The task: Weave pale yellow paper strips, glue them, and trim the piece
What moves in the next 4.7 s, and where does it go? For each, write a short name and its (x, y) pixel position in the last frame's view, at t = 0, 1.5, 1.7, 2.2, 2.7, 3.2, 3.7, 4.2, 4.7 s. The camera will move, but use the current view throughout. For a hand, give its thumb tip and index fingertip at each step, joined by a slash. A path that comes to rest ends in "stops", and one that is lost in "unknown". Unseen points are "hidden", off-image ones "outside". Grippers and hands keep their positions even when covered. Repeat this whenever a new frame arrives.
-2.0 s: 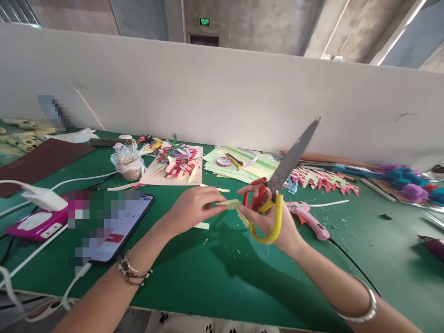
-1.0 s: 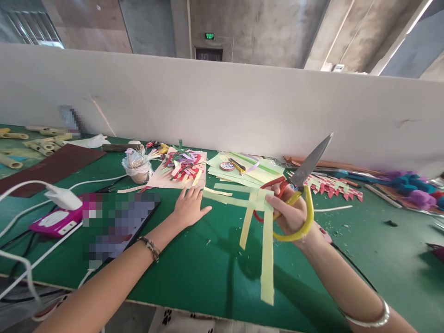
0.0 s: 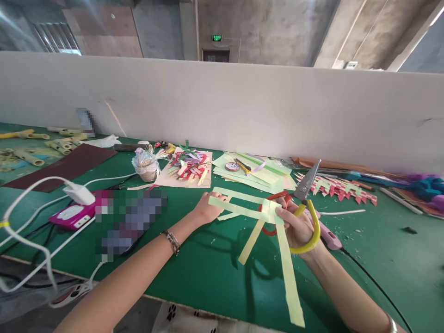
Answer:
red and yellow handled scissors: (298, 201) (283, 205) (283, 205) (293, 202) (288, 205) (270, 211) (257, 230) stops
woven pale yellow paper piece: (271, 212) (259, 219) (258, 220) (263, 212) (255, 214) (226, 179) (212, 170) (212, 173) (215, 176)
right hand: (276, 207)/(283, 209) (265, 214)/(270, 215) (262, 215)/(268, 217) (269, 207)/(277, 209) (261, 209)/(269, 212) (261, 216)/(265, 229) (243, 239)/(263, 241) (245, 237)/(266, 239) (245, 237)/(268, 239)

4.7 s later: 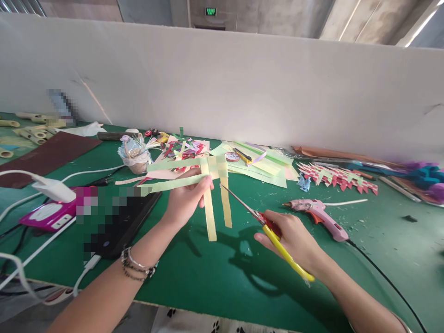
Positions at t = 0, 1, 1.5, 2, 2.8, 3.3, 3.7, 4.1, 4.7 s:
red and yellow handled scissors: (264, 225) (266, 224) (263, 226) (261, 230) (262, 228) (268, 213) (276, 208) (290, 203) (276, 210)
woven pale yellow paper piece: (215, 167) (211, 165) (214, 165) (218, 167) (219, 167) (206, 161) (249, 210) (260, 203) (224, 168)
left hand: (209, 176)/(210, 187) (205, 172)/(208, 181) (206, 172)/(205, 188) (211, 176)/(210, 192) (211, 176)/(212, 179) (205, 173)/(208, 172) (236, 209)/(239, 213) (233, 198)/(241, 193) (220, 181)/(223, 187)
right hand: (250, 235)/(275, 235) (253, 232)/(279, 235) (253, 247)/(269, 237) (251, 252)/(269, 242) (251, 244)/(272, 244) (258, 222)/(274, 232) (260, 219)/(257, 220) (261, 212)/(274, 215) (258, 223)/(263, 225)

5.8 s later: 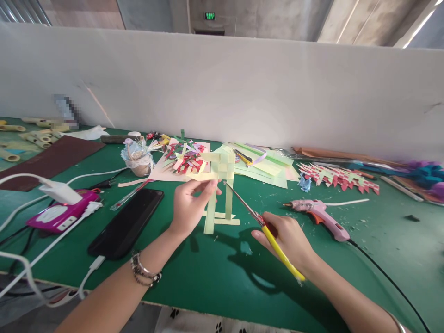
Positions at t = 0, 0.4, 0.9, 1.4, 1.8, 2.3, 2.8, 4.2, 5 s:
woven pale yellow paper piece: (223, 166) (223, 166) (222, 164) (212, 159) (217, 162) (221, 165) (234, 190) (226, 160) (224, 159)
left hand: (216, 182)/(219, 186) (217, 182)/(220, 185) (218, 181)/(220, 185) (211, 174)/(209, 186) (217, 179)/(216, 178) (216, 180)/(225, 187) (217, 178)/(223, 191) (208, 173)/(215, 186) (205, 172)/(213, 185)
right hand: (248, 232)/(272, 235) (248, 232)/(273, 235) (249, 230)/(273, 237) (247, 237)/(269, 236) (248, 243)/(267, 237) (248, 242)/(269, 240) (249, 240)/(271, 239) (257, 239)/(272, 238) (251, 235)/(273, 239)

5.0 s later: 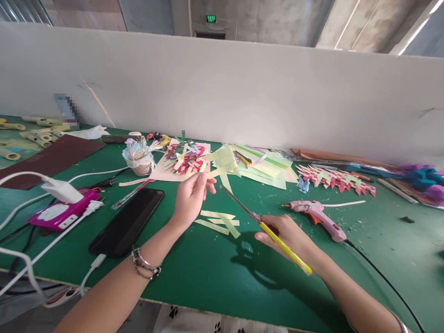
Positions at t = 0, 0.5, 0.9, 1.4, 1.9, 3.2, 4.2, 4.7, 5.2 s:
red and yellow handled scissors: (262, 224) (257, 224) (256, 227) (261, 235) (261, 235) (261, 235) (261, 235) (261, 235) (254, 228)
woven pale yellow paper piece: (225, 160) (220, 159) (224, 161) (252, 184) (265, 189) (238, 211) (248, 192) (246, 196) (215, 185)
pale yellow paper offcut: (216, 215) (216, 215) (216, 215) (216, 215) (229, 220) hidden hidden hidden hidden
pale yellow paper offcut: (222, 221) (222, 221) (222, 221) (222, 221) (233, 227) hidden hidden hidden hidden
left hand: (207, 172)/(214, 185) (200, 168)/(203, 181) (204, 170)/(204, 183) (225, 186)/(224, 200) (228, 232)/(226, 220) (188, 139)/(189, 148) (232, 166)/(234, 175) (240, 188)/(233, 208) (210, 189)/(213, 194)
right hand: (251, 235)/(273, 238) (252, 230)/(271, 234) (259, 233)/(270, 235) (253, 196)/(248, 195) (261, 197)/(264, 204) (243, 210)/(245, 224) (254, 194)/(250, 206) (256, 196)/(256, 212) (253, 220)/(247, 220)

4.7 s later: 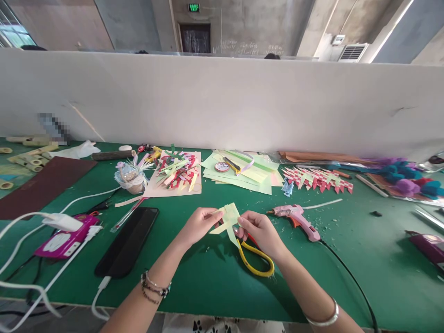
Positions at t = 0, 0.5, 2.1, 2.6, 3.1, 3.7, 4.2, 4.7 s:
red and yellow handled scissors: (247, 246) (240, 240) (199, 213) stops
woven pale yellow paper piece: (230, 216) (202, 210) (231, 252) (231, 252) (233, 251) (237, 255) stops
left hand: (224, 210)/(219, 227) (197, 215)/(201, 217) (253, 286)/(252, 257) (248, 281)/(250, 263) (243, 277)/(251, 263) (250, 280)/(252, 261) (242, 236)/(245, 235) (245, 236)/(246, 244)
right hand: (238, 217)/(239, 229) (237, 237)/(233, 236) unknown

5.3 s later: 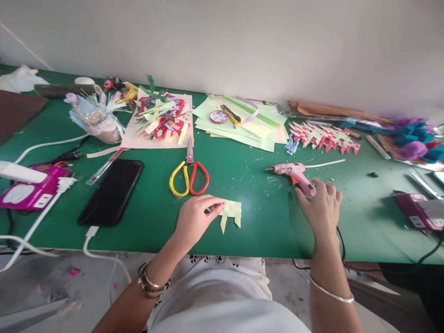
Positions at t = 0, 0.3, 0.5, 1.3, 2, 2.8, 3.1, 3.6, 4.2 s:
pink hot glue gun: (294, 175) (294, 174) (301, 174) (269, 189) (269, 191) (279, 188) (286, 189) (289, 191) (289, 191)
left hand: (223, 205)/(226, 204) (229, 207)/(232, 207) (227, 207)/(230, 207) (225, 206)/(228, 207) (225, 206)/(229, 207) (225, 207)/(228, 206) (226, 206)/(228, 206) (235, 205)/(236, 205) (239, 207)/(238, 204)
right hand: (298, 188)/(309, 180) (303, 186)/(303, 182) (310, 190)/(311, 183) (270, 204)/(277, 192) (272, 204)/(277, 192) (279, 202)/(289, 191) (279, 209)/(286, 195) (246, 228)/(237, 219) (245, 228)/(237, 218)

